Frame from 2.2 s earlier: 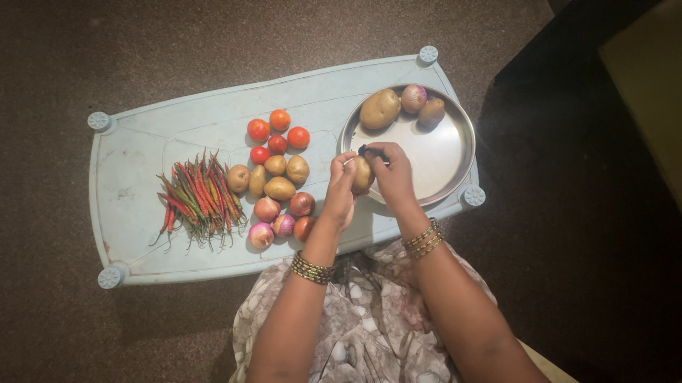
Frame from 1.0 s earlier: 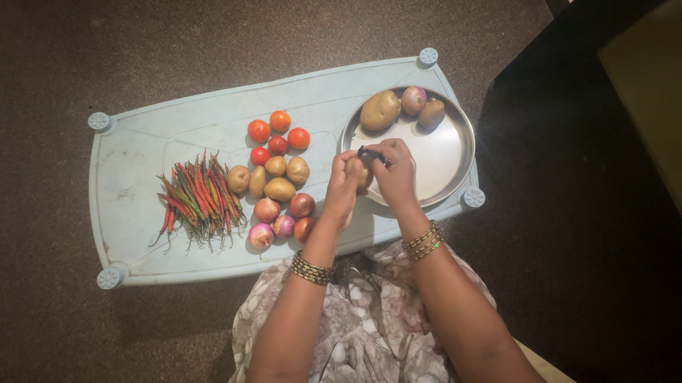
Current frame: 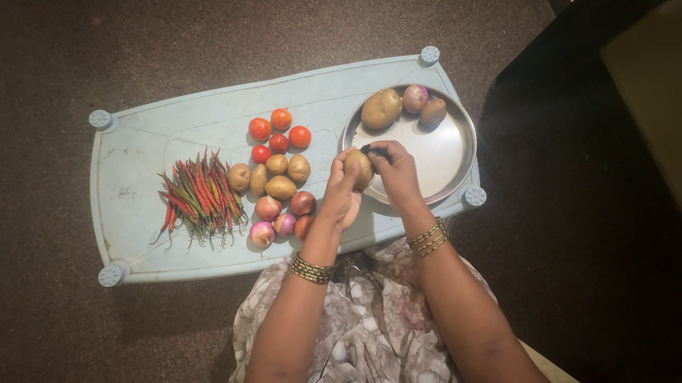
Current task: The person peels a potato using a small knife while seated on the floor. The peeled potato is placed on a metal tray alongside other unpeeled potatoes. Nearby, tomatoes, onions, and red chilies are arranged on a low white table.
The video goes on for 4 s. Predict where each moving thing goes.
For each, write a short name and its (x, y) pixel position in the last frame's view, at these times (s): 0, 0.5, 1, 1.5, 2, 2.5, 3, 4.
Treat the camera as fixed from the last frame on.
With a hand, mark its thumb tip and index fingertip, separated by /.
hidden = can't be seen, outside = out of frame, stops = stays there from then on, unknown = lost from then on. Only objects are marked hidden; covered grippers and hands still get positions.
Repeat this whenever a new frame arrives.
light brown potato: (357, 169) (336, 161) (366, 173) (339, 162) (357, 170) (345, 164) (339, 160) (336, 162)
small black scraper pad: (376, 152) (344, 178) (374, 150) (347, 177) (370, 154) (353, 168) (357, 167) (339, 165)
left hand: (352, 161)/(353, 148) (325, 154)/(329, 143) (370, 171)/(361, 155) (328, 155)/(331, 146) (361, 164)/(354, 148) (336, 159)/(339, 149) (318, 151)/(337, 148) (322, 156)/(328, 146)
right hand: (372, 154)/(371, 147) (347, 180)/(343, 171) (376, 151)/(371, 146) (348, 179)/(344, 171) (369, 156)/(367, 150) (357, 172)/(353, 159) (362, 167)/(357, 160) (342, 186)/(335, 178)

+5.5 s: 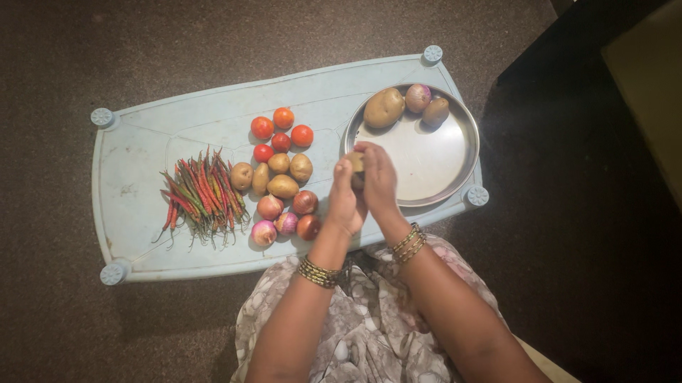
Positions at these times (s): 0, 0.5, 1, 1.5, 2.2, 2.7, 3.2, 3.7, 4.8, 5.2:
light brown potato: (356, 168) (367, 177) (368, 179) (370, 181) (344, 166) (359, 178) (357, 179) hidden (353, 166) (361, 170)
small black scraper pad: hidden hidden hidden hidden hidden (367, 142) (365, 144) (353, 154) (366, 142) (349, 150)
left hand: (342, 163)/(357, 152) (357, 166)/(362, 157) (332, 163)/(357, 154) (357, 167)/(368, 154) (334, 157)/(338, 145) (351, 161)/(359, 153) (352, 163)/(356, 153) (319, 154)/(346, 142) (343, 158)/(349, 149) (324, 157)/(339, 144)
right hand: (370, 150)/(359, 146) (375, 147)/(363, 149) (345, 165)/(346, 156) (372, 150)/(359, 153) (348, 164)/(343, 145) (364, 151)/(357, 144) (363, 154)/(360, 148) (337, 176)/(335, 151) (363, 153)/(359, 140) (336, 174)/(331, 150)

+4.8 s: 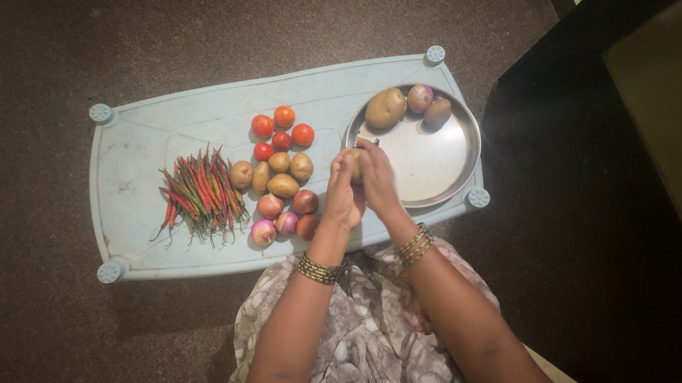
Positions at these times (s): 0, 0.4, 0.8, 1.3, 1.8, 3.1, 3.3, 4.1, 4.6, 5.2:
light brown potato: (354, 166) (362, 170) (370, 174) (369, 174) hidden (343, 169) (339, 162) (344, 166) (353, 166) (343, 164)
small black scraper pad: (368, 143) (351, 150) (383, 140) (388, 156) (331, 164) (348, 157) (339, 170) (350, 159) (366, 153) (345, 160)
left hand: (344, 158)/(350, 149) (325, 157)/(340, 144) (375, 170)/(373, 154) (357, 165)/(364, 155) (311, 155)/(337, 145) (331, 156)/(341, 146) (323, 157)/(333, 147) (329, 157)/(337, 148) (335, 157)/(348, 150) (314, 154)/(342, 147)
right hand: (364, 153)/(360, 140) (337, 174)/(333, 150) (382, 145)/(368, 147) (398, 138)/(388, 131) (334, 187)/(325, 164) (347, 179)/(344, 167) (343, 189)/(337, 182) (350, 178)/(350, 165) (372, 156)/(366, 149) (341, 182)/(336, 174)

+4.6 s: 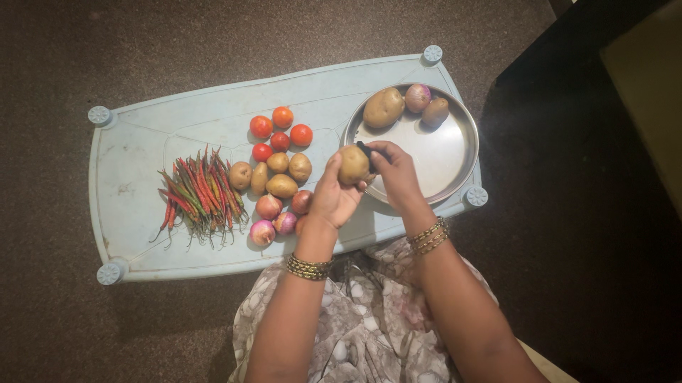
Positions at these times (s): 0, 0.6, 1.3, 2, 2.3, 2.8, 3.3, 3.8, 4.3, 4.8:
light brown potato: (353, 165) (343, 164) (347, 170) (349, 169) (360, 171) (335, 162) (356, 172) (353, 170) (342, 161) (357, 172)
small black scraper pad: (365, 152) (345, 160) (353, 152) (361, 155) (361, 150) (341, 166) (359, 148) (359, 153) (361, 162) (365, 150)
left hand: (335, 156)/(348, 149) (314, 153)/(342, 146) (332, 155)/(337, 148) (337, 157)/(342, 148) (347, 159)/(355, 154) (320, 155)/(328, 152) (344, 158)/(350, 155) (339, 160)/(344, 149) (325, 154)/(334, 149) (346, 162)/(352, 151)
right hand: (371, 155)/(366, 148) (340, 181)/(335, 174) (353, 166)/(353, 158) (360, 162)/(359, 156) (371, 151)/(364, 153) (343, 182)/(344, 175) (361, 159)/(357, 152) (361, 161)/(360, 154) (363, 166)/(359, 154) (366, 160)/(363, 153)

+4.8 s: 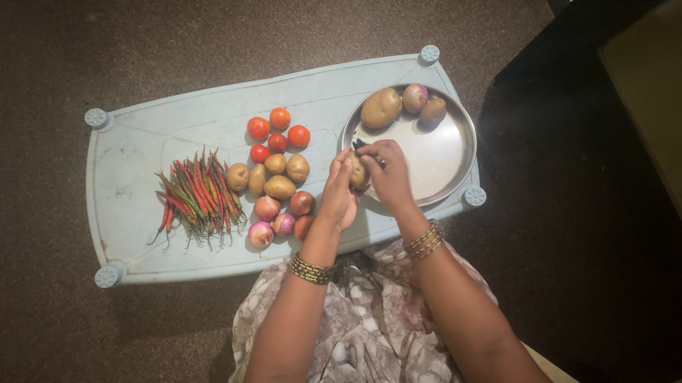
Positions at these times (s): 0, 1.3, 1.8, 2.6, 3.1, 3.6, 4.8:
light brown potato: (357, 171) (348, 164) (336, 157) (358, 171) (333, 159) (340, 160) (356, 171)
small black scraper pad: (364, 149) (363, 151) (348, 160) (364, 152) (343, 159) (358, 153) (358, 151)
left hand: (346, 161)/(351, 150) (332, 156)/(338, 144) (320, 154)/(327, 142) (361, 167)/(349, 154) (320, 151)/(329, 149) (321, 153)/(332, 145) (343, 159)/(348, 153)
right hand: (365, 158)/(362, 152) (365, 156)/(364, 147) (352, 182)/(342, 172) (374, 153)/(366, 153) (346, 181)/(341, 172) (360, 163)/(358, 154) (365, 158)/(364, 151)

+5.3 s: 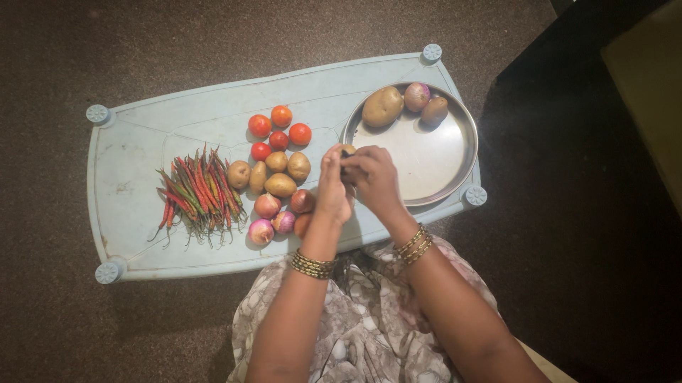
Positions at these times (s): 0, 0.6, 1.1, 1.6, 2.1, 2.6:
light brown potato: (346, 163) (353, 169) (348, 163) (359, 171) (347, 166) (367, 172)
small black scraper pad: (346, 157) (359, 155) (355, 159) (362, 156) (349, 168) (373, 150)
left hand: (332, 154)/(340, 144) (335, 157)/(342, 148) (331, 155)/(339, 147) (344, 157)/(351, 150) (337, 155)/(342, 146) (357, 165)/(359, 152)
right hand: (347, 170)/(346, 162) (363, 157)/(361, 150) (362, 157)/(359, 150) (369, 155)/(366, 148) (353, 164)/(351, 158) (378, 149)/(373, 145)

